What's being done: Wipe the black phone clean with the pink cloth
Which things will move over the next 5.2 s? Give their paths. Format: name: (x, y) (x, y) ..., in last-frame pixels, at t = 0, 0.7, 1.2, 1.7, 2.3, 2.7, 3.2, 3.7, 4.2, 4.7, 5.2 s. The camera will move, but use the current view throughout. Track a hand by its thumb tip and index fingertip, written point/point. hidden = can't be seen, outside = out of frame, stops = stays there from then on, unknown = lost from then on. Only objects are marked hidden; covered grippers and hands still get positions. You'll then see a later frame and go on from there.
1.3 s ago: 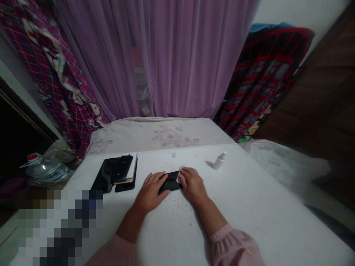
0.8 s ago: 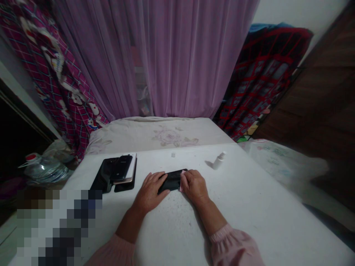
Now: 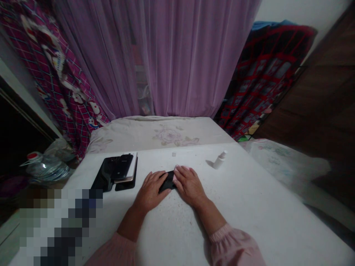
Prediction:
small pink cloth: (175, 177) (174, 178) (175, 177) (180, 174) (182, 173) (182, 178) (182, 174) (185, 178) (183, 176) (181, 174) (185, 171)
right hand: (175, 180)/(173, 171) (174, 183)/(172, 170) (174, 181)/(174, 168) (179, 175)/(179, 167) (182, 174)/(180, 167) (183, 175)/(181, 167) (182, 166)/(180, 167) (182, 174)/(179, 170) (181, 170)/(179, 169) (180, 167)/(179, 169) (187, 164)/(185, 164)

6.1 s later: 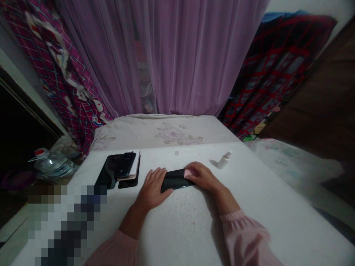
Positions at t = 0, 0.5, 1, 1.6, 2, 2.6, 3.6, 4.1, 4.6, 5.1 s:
black phone: (176, 179) (175, 179) (176, 180) (176, 179) (177, 179) (176, 179) (178, 184) (180, 195) (174, 198) (168, 195)
small pink cloth: (188, 174) (185, 174) (187, 176) (186, 173) (190, 178) (186, 172) (187, 180) (190, 197) (186, 211) (180, 208)
left hand: (171, 189)/(168, 171) (170, 189)/(168, 171) (170, 189)/(168, 171) (171, 189)/(168, 171) (170, 188)/(169, 170) (170, 188)/(168, 171) (170, 189)/(169, 172) (173, 194)/(172, 181) (172, 198)/(164, 183) (165, 196)/(158, 183)
right hand: (187, 175)/(185, 170) (184, 175)/(182, 173) (185, 180)/(182, 171) (184, 171)/(181, 170) (188, 176)/(186, 178) (184, 169)/(182, 171) (187, 177)/(185, 178) (191, 194)/(188, 192) (187, 208)/(184, 207) (182, 205)/(179, 204)

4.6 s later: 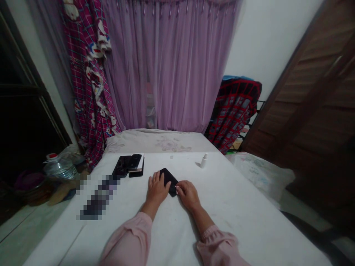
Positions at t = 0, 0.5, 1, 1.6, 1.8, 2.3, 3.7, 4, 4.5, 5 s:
small pink cloth: (177, 188) (173, 187) (171, 189) (170, 189) (170, 188) (172, 186) (169, 170) (170, 172) (169, 171) (172, 176)
left hand: (168, 182)/(163, 173) (163, 180)/(158, 173) (164, 183)/(160, 174) (165, 183)/(162, 175) (164, 182)/(163, 175) (163, 182)/(163, 174) (176, 192)/(161, 178) stops
right hand: (178, 186)/(176, 187) (175, 184)/(172, 185) (171, 187)/(169, 186) (170, 188)/(169, 188) (171, 186)/(169, 187) (173, 183)/(171, 185) (169, 169)/(167, 170) (169, 171)/(168, 173) (169, 169)/(168, 171) (170, 174)/(170, 177)

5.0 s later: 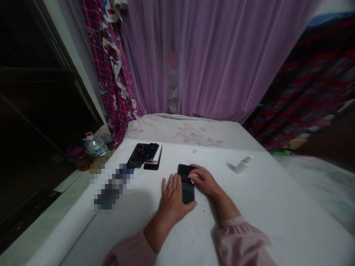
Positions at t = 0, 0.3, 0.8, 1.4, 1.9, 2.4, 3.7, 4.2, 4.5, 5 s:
small pink cloth: (192, 177) (190, 169) (192, 173) (191, 172) (190, 167) (192, 177) (191, 172) (191, 170) (191, 168) (194, 175)
right hand: (191, 175)/(189, 178) (189, 167)/(188, 168) (190, 170)/(189, 172) (189, 170)/(188, 171) (189, 165)/(188, 167) (191, 175)/(189, 177) (191, 172)/(188, 170) (190, 169)/(188, 169) (190, 167)/(188, 168) (191, 175)/(189, 175)

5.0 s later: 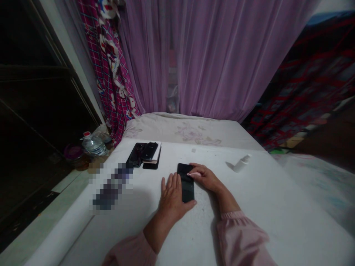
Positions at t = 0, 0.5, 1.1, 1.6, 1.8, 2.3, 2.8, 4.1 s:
small pink cloth: (194, 174) (191, 167) (194, 174) (192, 168) (193, 172) (194, 173) (192, 166) (194, 172)
right hand: (191, 174)/(189, 174) (190, 166)/(188, 167) (191, 174)/(189, 174) (191, 167)/(188, 167) (191, 171)/(189, 171) (192, 172)/(190, 173) (191, 166)/(189, 166) (192, 171)/(190, 171)

